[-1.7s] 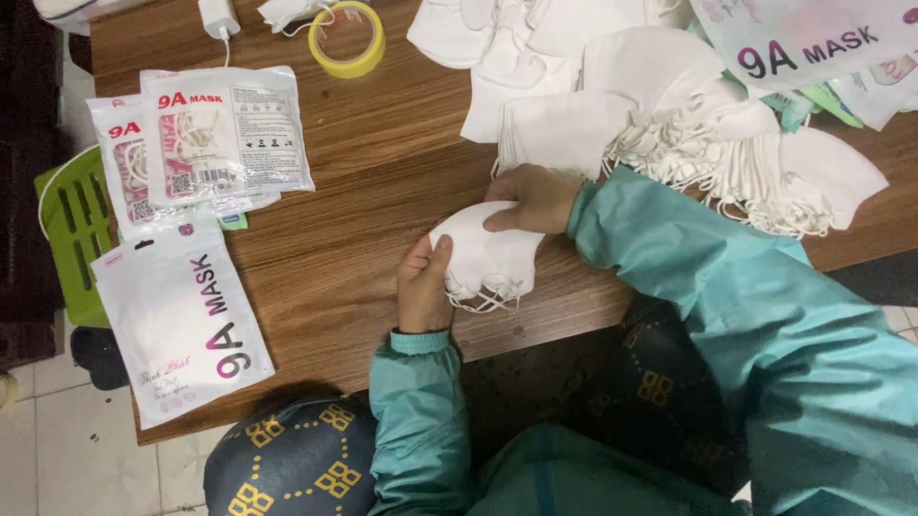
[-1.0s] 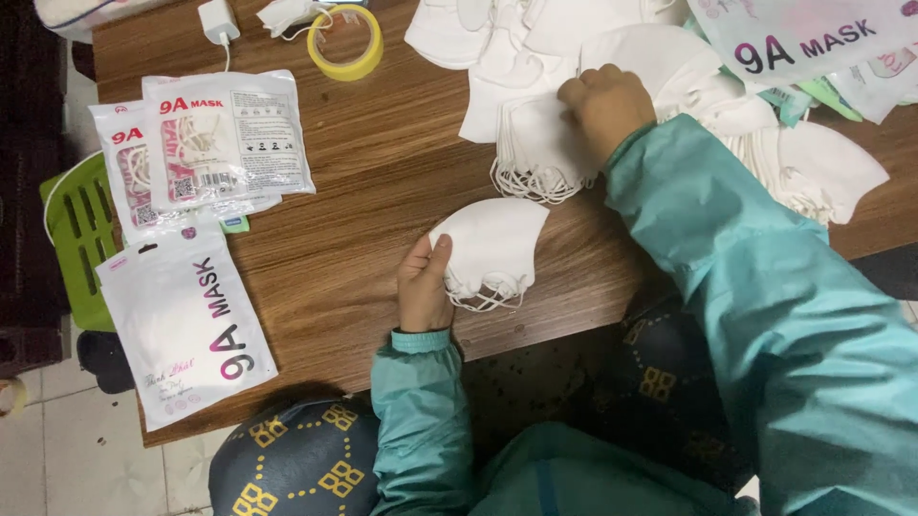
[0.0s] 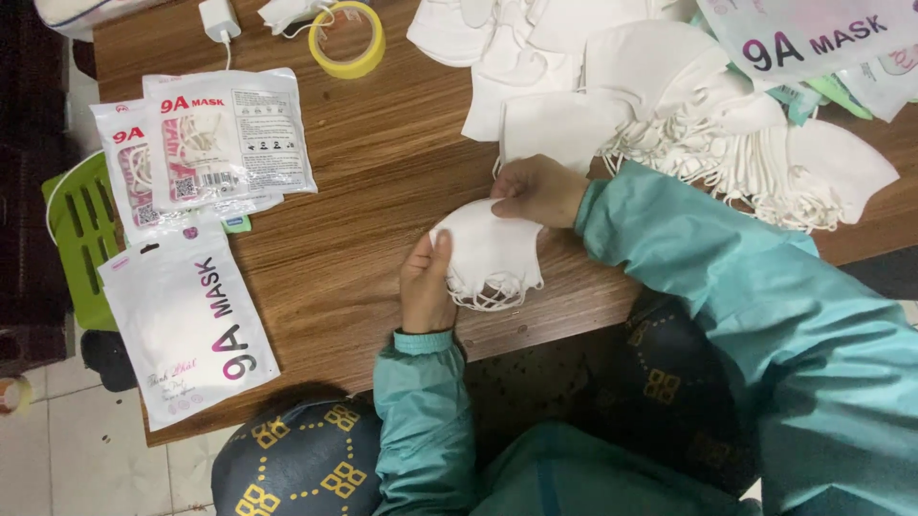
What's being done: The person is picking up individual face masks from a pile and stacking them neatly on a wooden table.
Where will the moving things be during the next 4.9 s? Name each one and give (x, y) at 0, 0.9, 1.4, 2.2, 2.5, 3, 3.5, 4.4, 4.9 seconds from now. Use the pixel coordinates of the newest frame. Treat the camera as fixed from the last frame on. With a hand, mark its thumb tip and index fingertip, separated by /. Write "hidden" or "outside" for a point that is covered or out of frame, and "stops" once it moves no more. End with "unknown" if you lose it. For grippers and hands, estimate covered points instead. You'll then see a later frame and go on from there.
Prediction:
white folded face mask: (558, 126) (531, 136) (493, 240) (498, 243) (504, 244) (501, 240) hidden hidden hidden
white folded face mask: hidden hidden (550, 127) (550, 127) (547, 131) (537, 122) (503, 250) (505, 250) hidden
white folded face mask: hidden hidden hidden hidden hidden hidden (552, 132) (537, 142) (528, 228)
left hand: (447, 234)/(449, 219) (451, 239)/(452, 222) (445, 231)/(447, 217) (460, 244)/(428, 208) (462, 245)/(470, 236) (466, 240)/(467, 227) (455, 232)/(463, 226) (456, 236)/(468, 232) (437, 241)/(445, 220)
right hand: (494, 210)/(496, 199) (552, 130)/(561, 123) (514, 229)/(508, 201) (562, 145)/(581, 107) (567, 141)/(579, 107) (549, 113)/(561, 99) (503, 240)/(495, 215) (554, 120)/(552, 109) (532, 196)/(520, 185)

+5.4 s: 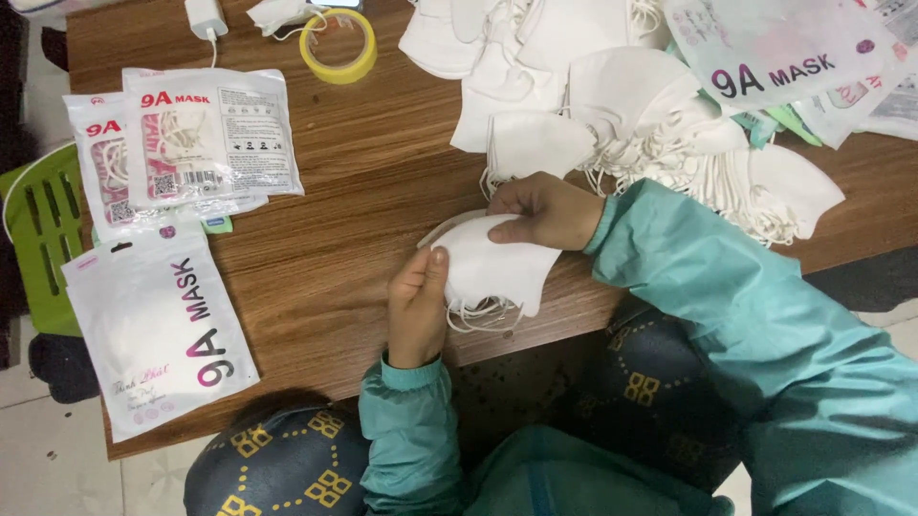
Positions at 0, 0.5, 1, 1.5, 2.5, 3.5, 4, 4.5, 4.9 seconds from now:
white folded face mask: (538, 145) (538, 145) (538, 145) (521, 146) (479, 255) (481, 258) stops
white folded face mask: hidden hidden hidden hidden (522, 148) (522, 148) (516, 162) (524, 172) (507, 179)
right hand: (490, 235)/(488, 226) (535, 154)/(533, 125) (547, 167)/(550, 100) (549, 118)/(552, 113) (501, 198)/(499, 194) (570, 143)/(551, 132) (549, 161)/(550, 141) (542, 157)/(548, 139) (536, 142)/(530, 144)

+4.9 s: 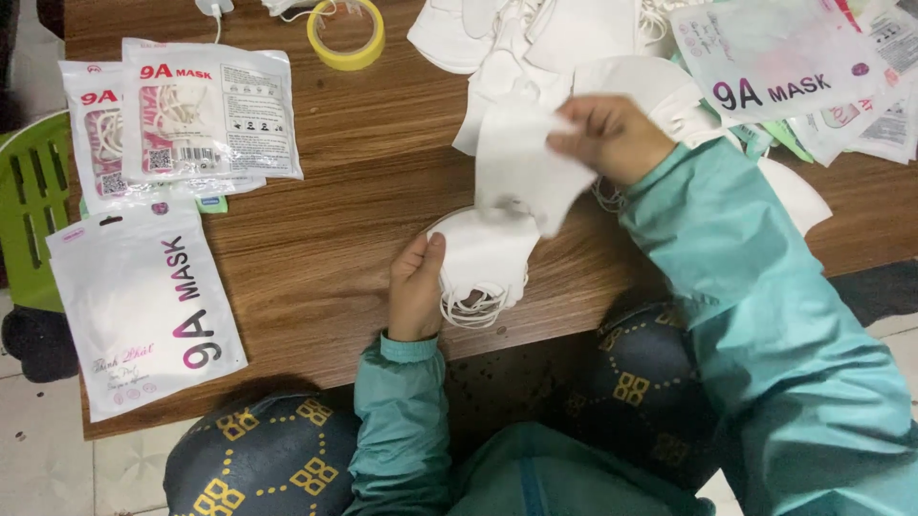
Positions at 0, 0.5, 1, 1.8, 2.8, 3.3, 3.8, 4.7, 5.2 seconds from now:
white folded face mask: (528, 165) (493, 251) (491, 251) (491, 252) hidden hidden hidden hidden hidden
white folded face mask: hidden (532, 153) (532, 153) (538, 133) (496, 251) (496, 253) (498, 254) hidden hidden
white folded face mask: hidden hidden hidden hidden (519, 155) (520, 156) (524, 157) (505, 253) (500, 255)
right hand: (547, 137)/(541, 139) (498, 224)/(492, 220) (546, 175)/(552, 122) (555, 121)/(562, 118) (542, 173)/(549, 128) (543, 178)/(552, 124) (540, 171)/(550, 148) (506, 240)/(493, 221) (505, 211)/(503, 208)

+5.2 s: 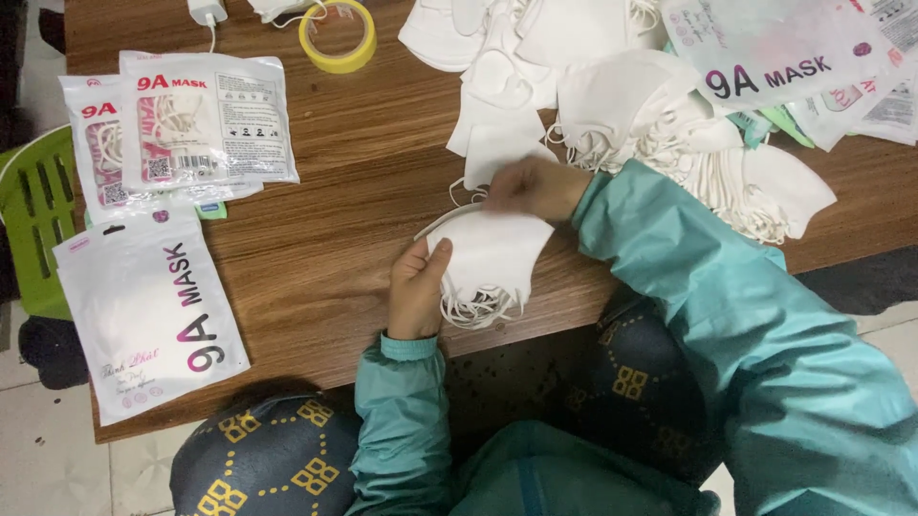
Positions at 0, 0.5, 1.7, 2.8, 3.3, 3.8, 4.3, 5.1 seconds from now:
stack of white face masks: (485, 262) (484, 259) (471, 256) (426, 244) (464, 255) (467, 266) (473, 256) (472, 256)
white folded face mask: (503, 149) (499, 159) (469, 243) (426, 230) (467, 242) hidden hidden hidden
small bunch of white face masks: hidden hidden hidden (516, 181) (540, 169) stops
white folded face mask: hidden hidden hidden hidden (526, 146) (477, 260) stops
left hand: (448, 238)/(452, 228) (447, 238)/(450, 227) (415, 231)/(430, 221) (392, 245)/(384, 220) (440, 247)/(444, 229) (434, 240)/(438, 232) (439, 240)/(442, 232) (436, 241)/(446, 239)
right hand: (496, 208)/(495, 206) (518, 179)/(530, 126) (484, 229)/(480, 198) (536, 179)/(528, 145) (546, 118)/(544, 119) (472, 225)/(469, 211) (543, 157)/(542, 105) (569, 130)/(562, 130)

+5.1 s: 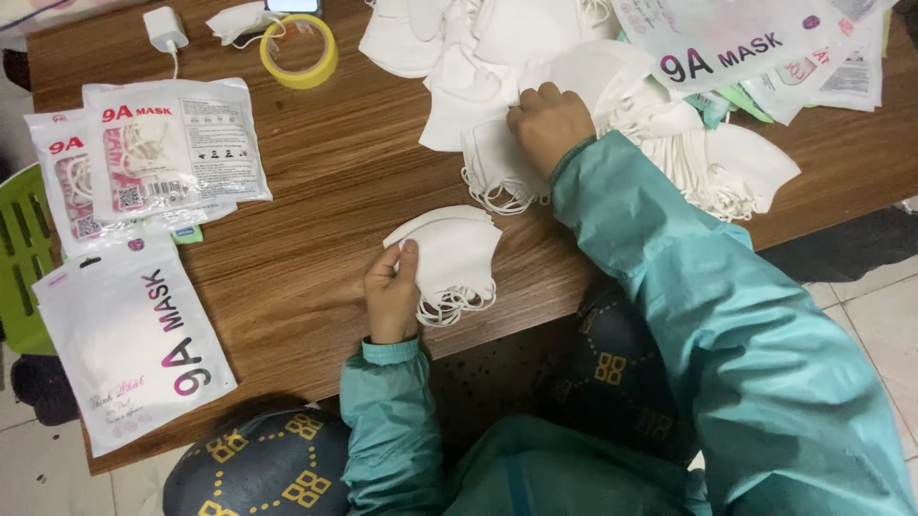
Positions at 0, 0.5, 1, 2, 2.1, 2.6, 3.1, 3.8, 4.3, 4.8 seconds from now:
white folded face mask: (495, 155) (500, 153) (470, 236) (455, 255) (455, 255) (455, 252) hidden hidden hidden hidden
white folded face mask: hidden hidden hidden (494, 156) (495, 156) (500, 150) (461, 253) (450, 246) (451, 247) hidden
white folded face mask: hidden hidden hidden hidden hidden hidden (489, 154) (489, 154) (482, 163) (449, 242)
left hand: (411, 244)/(422, 242) (412, 246)/(422, 241) (407, 241)/(418, 235) (412, 243)/(421, 236) (413, 242)/(421, 236) (413, 244)/(422, 235) (406, 239)/(420, 232) (408, 245)/(408, 229) (402, 245)/(410, 231) (404, 243)/(416, 234)
right hand: (535, 123)/(528, 125) (544, 134)/(528, 120) (473, 187)/(471, 183) (527, 161)/(523, 120) (527, 160)/(528, 120) (505, 141)/(513, 127) (463, 246)/(459, 220) (517, 164)/(517, 126) (515, 140)/(512, 126) (470, 196)/(468, 193)

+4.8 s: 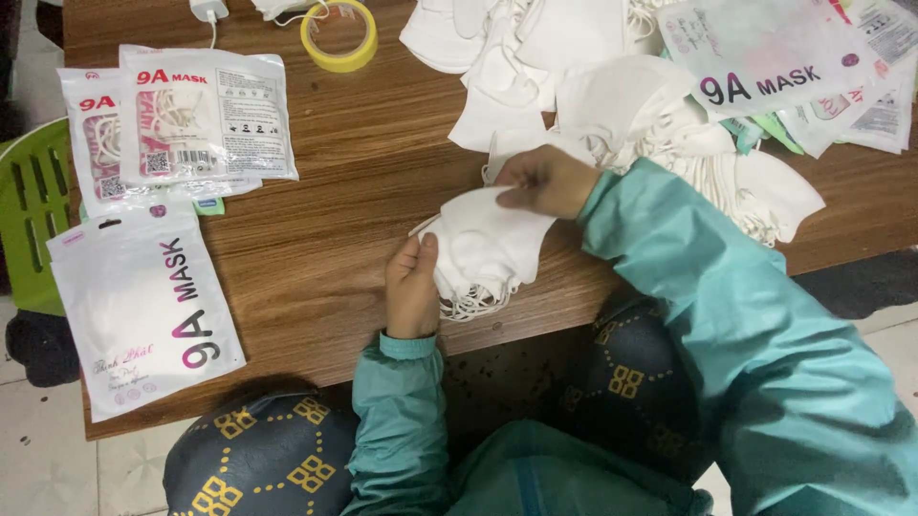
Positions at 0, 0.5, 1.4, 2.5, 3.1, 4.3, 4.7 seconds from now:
stack of white face masks: (468, 268) (477, 256) stops
white folded face mask: (496, 234) (484, 245) (480, 245) hidden hidden hidden hidden
white folded face mask: hidden (506, 148) (525, 142) (485, 245) (484, 244) hidden hidden
white folded face mask: hidden hidden hidden (515, 163) (521, 135) (487, 245) (487, 247)
right hand: (502, 195)/(499, 191) (512, 183)/(506, 166) (546, 115)/(550, 109) (540, 176)/(543, 131) (547, 113)/(553, 109) (533, 175)/(545, 137) (541, 129)/(540, 118)

